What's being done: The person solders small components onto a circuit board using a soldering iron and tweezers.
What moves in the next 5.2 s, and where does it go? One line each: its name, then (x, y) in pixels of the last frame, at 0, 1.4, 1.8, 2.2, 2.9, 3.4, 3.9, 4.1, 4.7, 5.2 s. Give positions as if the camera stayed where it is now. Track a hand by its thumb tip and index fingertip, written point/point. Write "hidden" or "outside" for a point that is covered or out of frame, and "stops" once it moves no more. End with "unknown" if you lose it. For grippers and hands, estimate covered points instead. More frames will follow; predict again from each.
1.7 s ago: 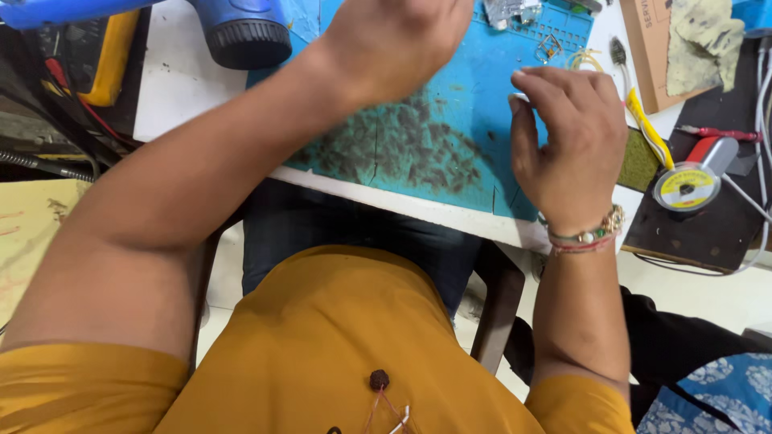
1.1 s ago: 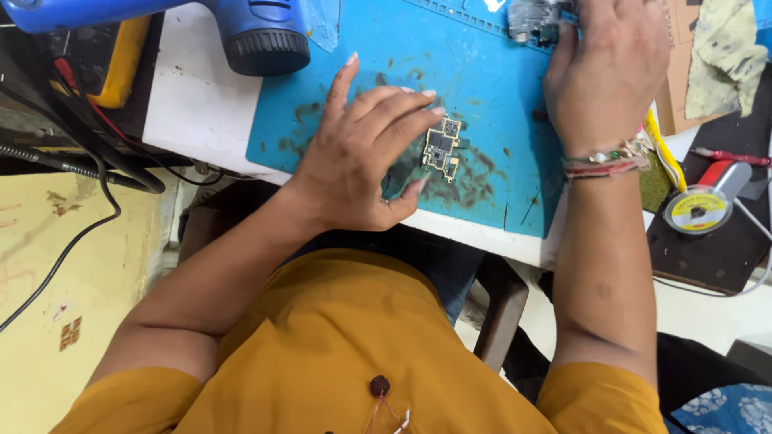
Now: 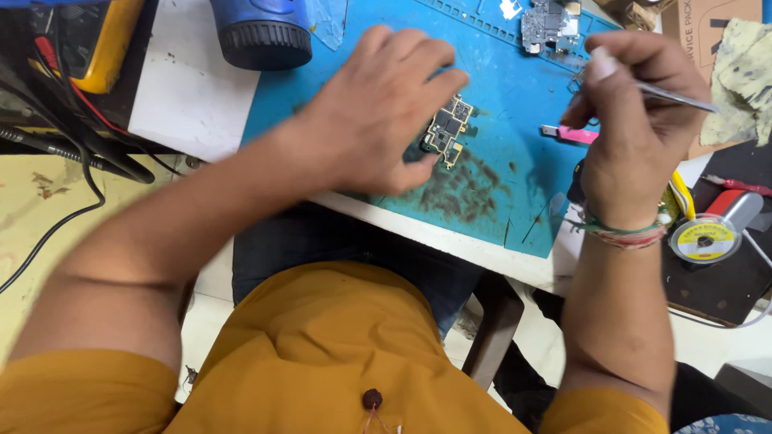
metal tweezers: (651, 92) (540, 146) stops
right hand: (598, 66)/(596, 53) (500, 138)/(502, 124) (488, 133)/(495, 129) (491, 133)/(498, 134) (493, 129)/(503, 132) stops

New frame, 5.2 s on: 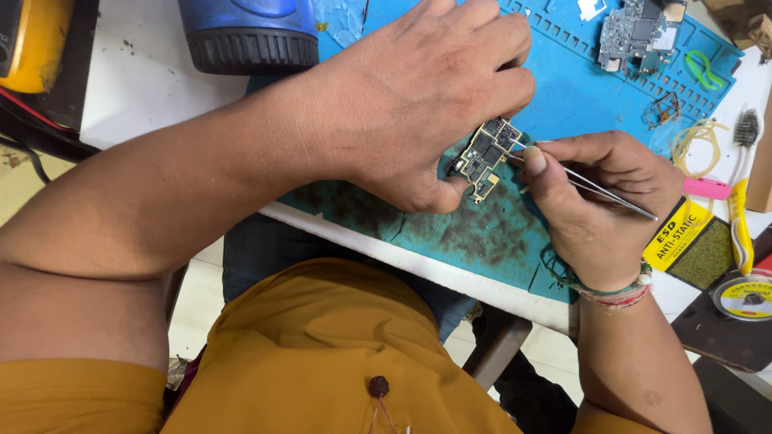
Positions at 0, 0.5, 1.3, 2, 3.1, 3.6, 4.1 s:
metal tweezers: (580, 181) (578, 181) (609, 179) (599, 178) (573, 176) (573, 174) (614, 177)
left hand: (448, 179)/(491, 104) (446, 179)/(492, 103) (444, 180)/(490, 106) (457, 186)/(501, 131) (453, 181)/(471, 128) (454, 179)/(473, 126) (452, 182)/(480, 127)
right hand: (533, 155)/(543, 163) (534, 158)/(546, 158) (573, 140)/(583, 145) (552, 157)/(557, 156) (524, 166)/(525, 161) (523, 163)/(522, 159) (566, 154)/(567, 154)

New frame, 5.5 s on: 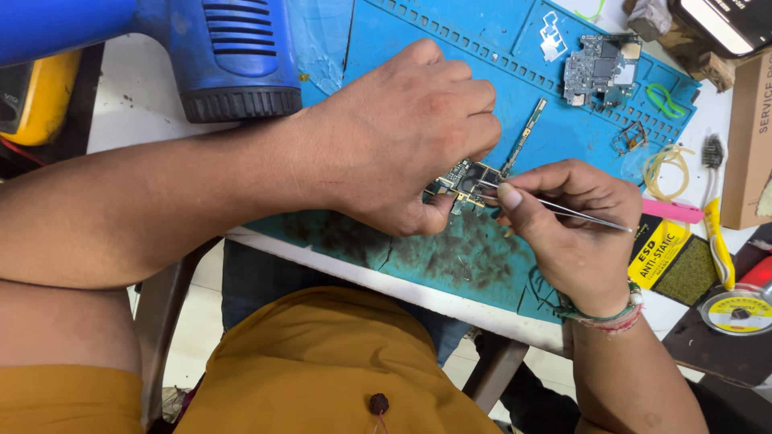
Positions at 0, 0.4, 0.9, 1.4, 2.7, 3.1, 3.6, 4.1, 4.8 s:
left hand: (435, 206)/(458, 152) (434, 205)/(458, 152) (437, 206)/(462, 160) (449, 203)/(472, 162) (442, 204)/(461, 160) stops
right hand: (511, 192)/(512, 188) (512, 192)/(512, 187) (513, 193)/(513, 189) (506, 189)/(506, 188) (507, 188)/(508, 186) (517, 187)/(517, 189) (511, 187)/(512, 187) (514, 188)/(515, 186) (525, 184)/(526, 187)

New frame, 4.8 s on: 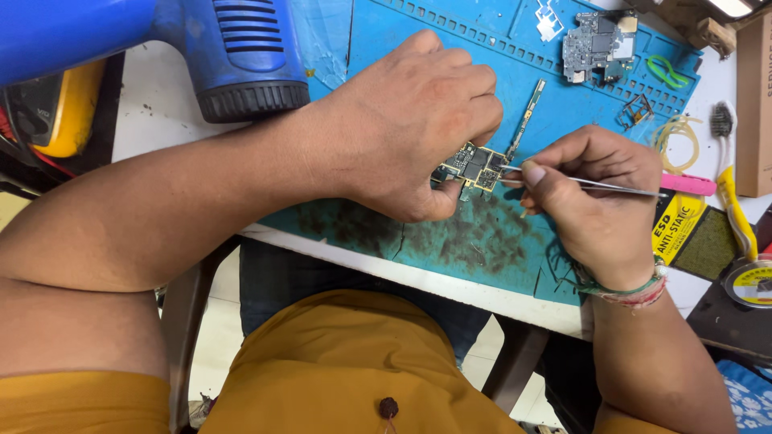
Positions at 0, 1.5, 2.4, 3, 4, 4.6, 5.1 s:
metal tweezers: (579, 182) (577, 177) (577, 172) (563, 171) stops
right hand: (534, 164)/(536, 166) (532, 161)/(534, 164) (532, 156)/(535, 156) (523, 159)/(521, 157) stops

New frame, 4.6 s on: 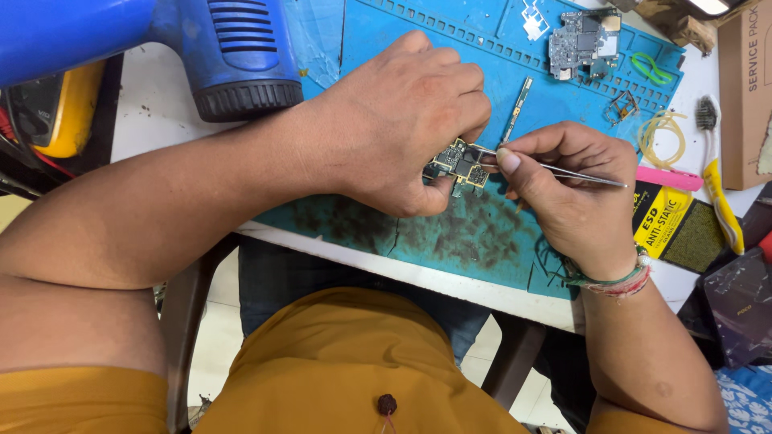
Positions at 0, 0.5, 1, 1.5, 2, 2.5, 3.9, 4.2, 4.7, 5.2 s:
metal tweezers: (551, 169) (553, 169) (553, 170) (558, 171) (556, 174) (561, 182) (562, 183) (562, 181) stops
right hand: (508, 158)/(508, 153) (509, 158)/(510, 153) (509, 160)/(506, 158) (512, 158)/(512, 156) (510, 163)/(513, 157) (509, 169)/(518, 164) (509, 168)/(518, 170) (514, 166)/(522, 168) (518, 160)/(526, 160) (519, 159)/(526, 161)

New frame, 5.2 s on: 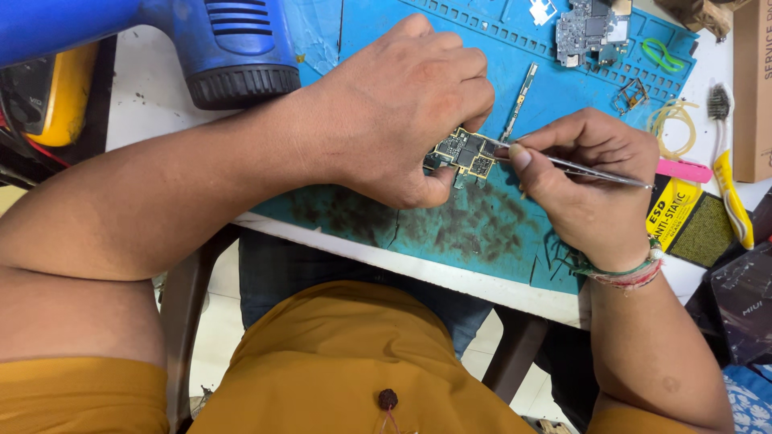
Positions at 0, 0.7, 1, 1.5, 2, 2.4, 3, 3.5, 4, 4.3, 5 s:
metal tweezers: (572, 166) (574, 163) (572, 164) (576, 163) (575, 158) (580, 159) (599, 153) (576, 173) (580, 161) (562, 163) (561, 164)
left hand: (434, 171)/(450, 132) (435, 173)/(451, 133) (434, 173)/(452, 132) (438, 174)/(452, 132) (437, 175)/(453, 131) (474, 164)/(486, 117) (424, 178)/(462, 127) (441, 189)/(442, 105) (434, 189)/(471, 108) (435, 188)/(469, 112) (435, 185)/(468, 116)
right hand: (522, 147)/(530, 148) (524, 145)/(532, 147) (524, 145)/(531, 144) (525, 146)/(532, 146) (527, 140)/(533, 145) (542, 137)/(544, 143) (559, 124)/(562, 130) (522, 149)/(531, 149) (533, 145)/(537, 145) (517, 150)/(521, 150) (515, 152)/(517, 149)

